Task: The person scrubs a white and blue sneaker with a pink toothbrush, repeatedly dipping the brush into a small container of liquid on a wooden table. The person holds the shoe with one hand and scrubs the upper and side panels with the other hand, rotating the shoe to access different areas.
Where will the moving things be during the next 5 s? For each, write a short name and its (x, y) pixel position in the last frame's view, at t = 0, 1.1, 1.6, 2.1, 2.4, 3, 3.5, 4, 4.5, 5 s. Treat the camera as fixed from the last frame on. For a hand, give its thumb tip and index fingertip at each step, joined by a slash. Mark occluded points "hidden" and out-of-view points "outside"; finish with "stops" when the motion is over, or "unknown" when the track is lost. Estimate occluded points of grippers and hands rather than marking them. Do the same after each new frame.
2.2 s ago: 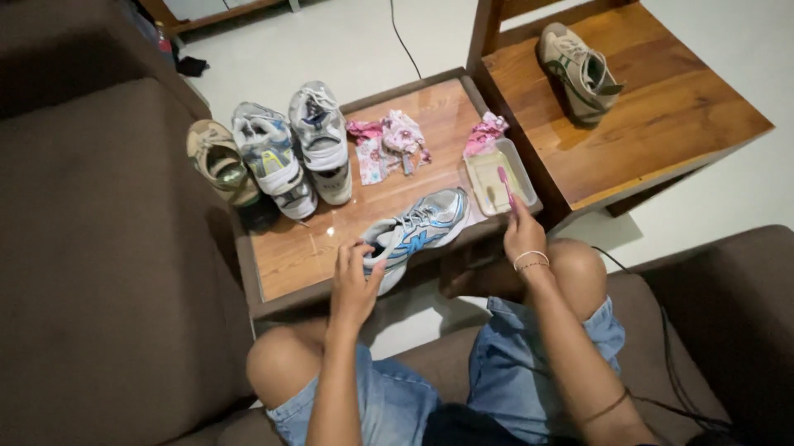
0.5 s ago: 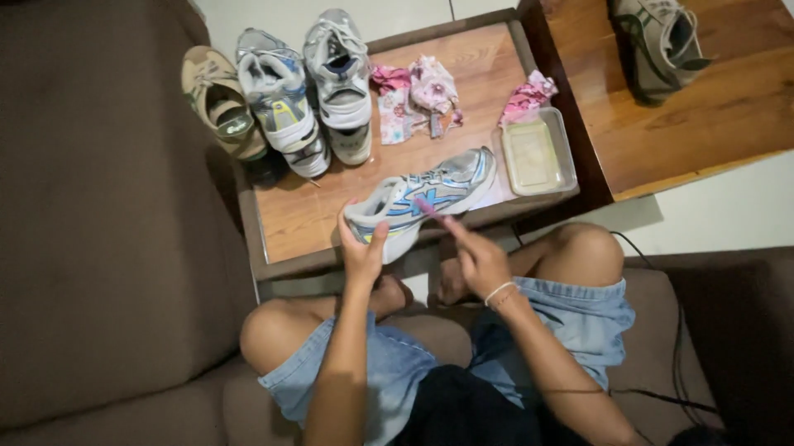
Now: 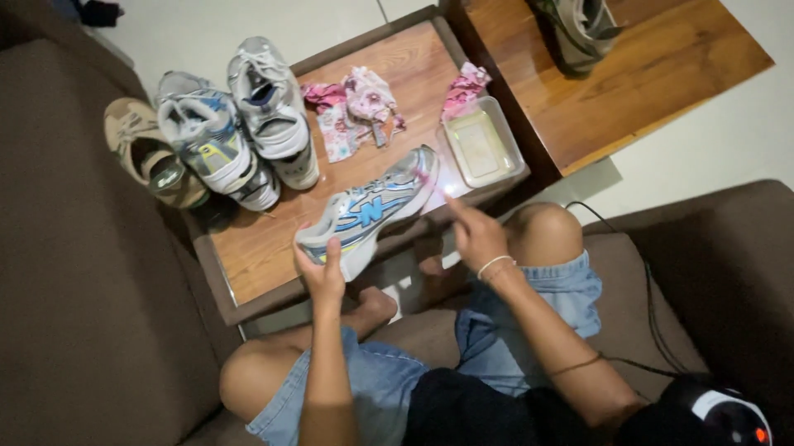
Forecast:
pink toothbrush: (437, 190) (444, 175) (389, 233) (390, 221) (386, 221) (486, 151) (478, 156) (395, 223) (414, 210) (461, 198)
right hand: (456, 226)/(444, 210) (459, 218)/(446, 187) (428, 253)/(409, 235) (408, 254)/(390, 229) (411, 257)/(394, 233) (500, 187)/(493, 157) (491, 194)/(486, 161) (425, 253)/(405, 229) (425, 247)/(412, 224) (477, 224)/(470, 200)

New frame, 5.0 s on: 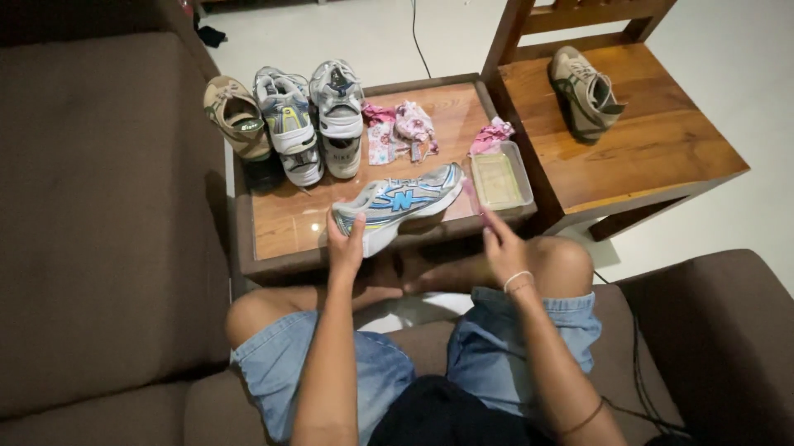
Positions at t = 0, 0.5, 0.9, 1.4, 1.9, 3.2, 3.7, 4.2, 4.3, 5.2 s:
pink toothbrush: (478, 203) (501, 193) (422, 220) (433, 204) (428, 222) (394, 234) (418, 207) (408, 221) (420, 212) (414, 212)
right hand: (488, 229)/(485, 206) (502, 210)/(503, 193) (442, 245)/(433, 222) (442, 239)/(434, 216) (453, 242)/(442, 218) (414, 252)/(403, 236) (430, 240)/(421, 218) (426, 244)/(417, 225) (434, 243)/(426, 217) (429, 243)/(419, 219)

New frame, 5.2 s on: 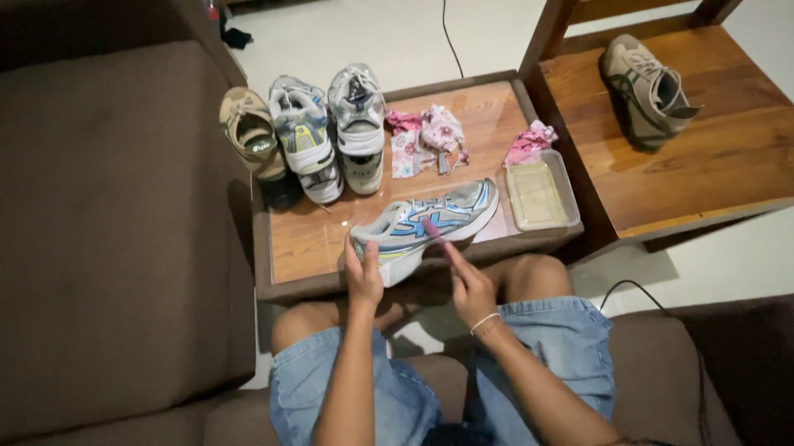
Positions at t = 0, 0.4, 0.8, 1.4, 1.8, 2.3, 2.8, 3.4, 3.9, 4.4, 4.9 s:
pink toothbrush: (438, 238) (426, 253) (439, 247) (423, 265) (436, 245) (423, 263) (450, 245) (476, 240) (527, 226) (553, 209) (445, 236)
right hand: (454, 273)/(443, 247) (445, 281)/(432, 259) (458, 272)/(445, 249) (447, 283)/(432, 264) (452, 278)/(440, 254) (446, 283)/(431, 263) (467, 276)/(455, 256) (482, 266)/(475, 244) (523, 255)/(524, 229) (551, 240)/(555, 209) (463, 273)/(451, 246)

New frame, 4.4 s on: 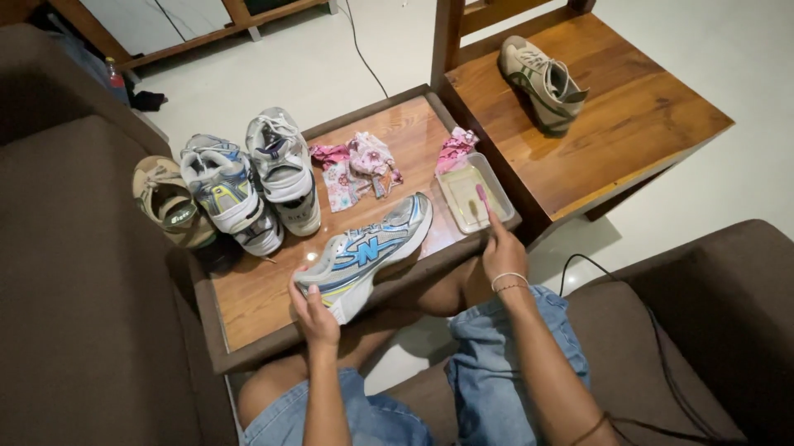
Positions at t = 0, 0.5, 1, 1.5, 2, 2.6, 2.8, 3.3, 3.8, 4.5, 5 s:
pink toothbrush: (488, 207) (392, 257) (353, 303) (429, 228) (411, 254) (409, 257) (404, 259) (395, 254) (380, 271) (448, 230) (478, 210)
right hand: (493, 237)/(490, 207) (417, 290)/(399, 267) (393, 309)/(367, 295) (445, 263)/(432, 239) (439, 279)/(422, 261) (434, 277)/(416, 260) (429, 286)/(410, 269) (409, 283)/(390, 268) (408, 292)/(390, 277) (445, 269)/(429, 244) (487, 244)/(481, 215)

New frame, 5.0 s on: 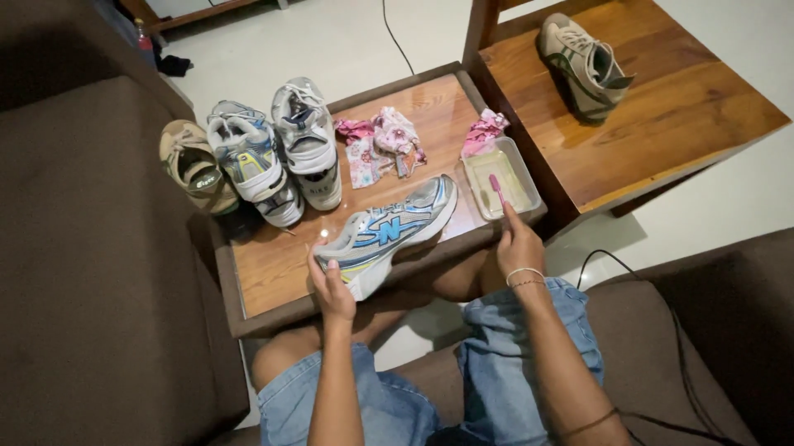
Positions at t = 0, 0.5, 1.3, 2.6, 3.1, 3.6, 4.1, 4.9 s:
pink toothbrush: (501, 197) (404, 239) (416, 208) (375, 233) (471, 192) (493, 192) (397, 259) (385, 265)
left hand: (332, 261)/(325, 241) (333, 256)/(320, 240) (317, 246)/(307, 238) unknown
right hand: (507, 233)/(505, 203) (430, 269)/(415, 244) (442, 242)/(424, 214) (405, 252)/(384, 230) (485, 221)/(470, 197) (497, 237)/(493, 205) (430, 282)/(411, 259) (417, 288)/(394, 274)

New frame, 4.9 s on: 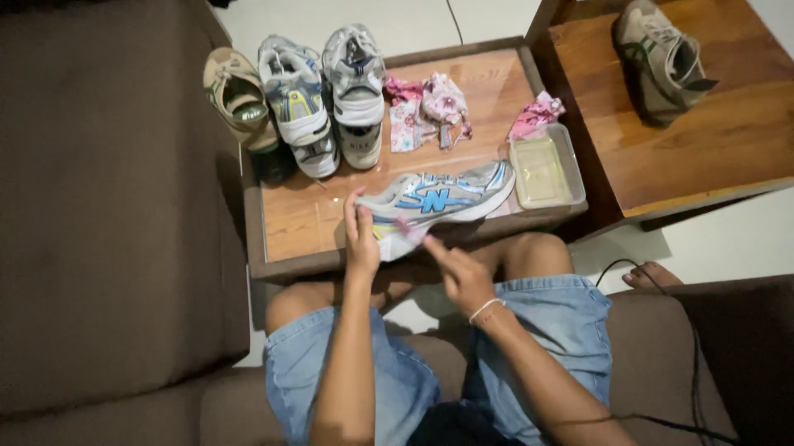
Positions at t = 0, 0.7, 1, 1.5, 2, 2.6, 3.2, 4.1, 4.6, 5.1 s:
pink toothbrush: (418, 235) (407, 253) (471, 216) (505, 205) (495, 212) (517, 197) (493, 205) (461, 205) (426, 224) (424, 238)
left hand: (360, 207)/(361, 190) (359, 206)/(362, 191) (385, 216)/(365, 197) (383, 212)/(363, 197) (383, 211)/(365, 196) (382, 210)/(363, 196) (378, 210)/(362, 196) (378, 213)/(362, 198) (369, 210)/(364, 195) (365, 210)/(361, 196)
right hand: (446, 264)/(426, 245) (445, 269)/(424, 251) (494, 251)/(483, 224) (509, 247)/(504, 219) (505, 248)/(495, 224) (515, 239)/(510, 214) (502, 244)/(495, 218) (468, 244)/(461, 218) (451, 254)/(438, 234) (453, 258)/(440, 237)

